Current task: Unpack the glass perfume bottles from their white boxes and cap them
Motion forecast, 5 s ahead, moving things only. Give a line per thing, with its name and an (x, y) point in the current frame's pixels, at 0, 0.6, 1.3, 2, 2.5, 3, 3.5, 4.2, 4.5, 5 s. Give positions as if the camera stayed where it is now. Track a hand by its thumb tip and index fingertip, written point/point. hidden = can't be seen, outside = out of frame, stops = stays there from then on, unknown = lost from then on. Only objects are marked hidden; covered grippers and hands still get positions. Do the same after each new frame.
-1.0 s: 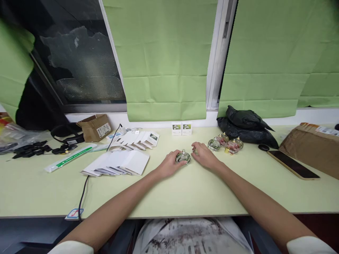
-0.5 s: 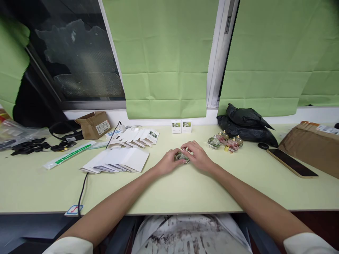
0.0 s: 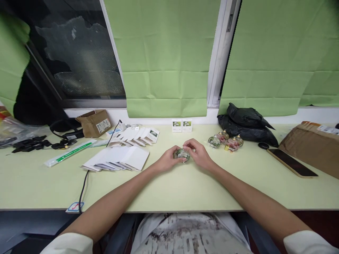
round glass perfume bottle with green contents: (182, 155) (177, 150) stops
left hand: (187, 159)/(184, 153) (181, 149)/(180, 148) (181, 149)/(180, 148) (180, 149)/(180, 148) (180, 149)/(180, 148) (181, 149)/(180, 148) (180, 149)/(179, 149) (181, 151)/(180, 149) stops

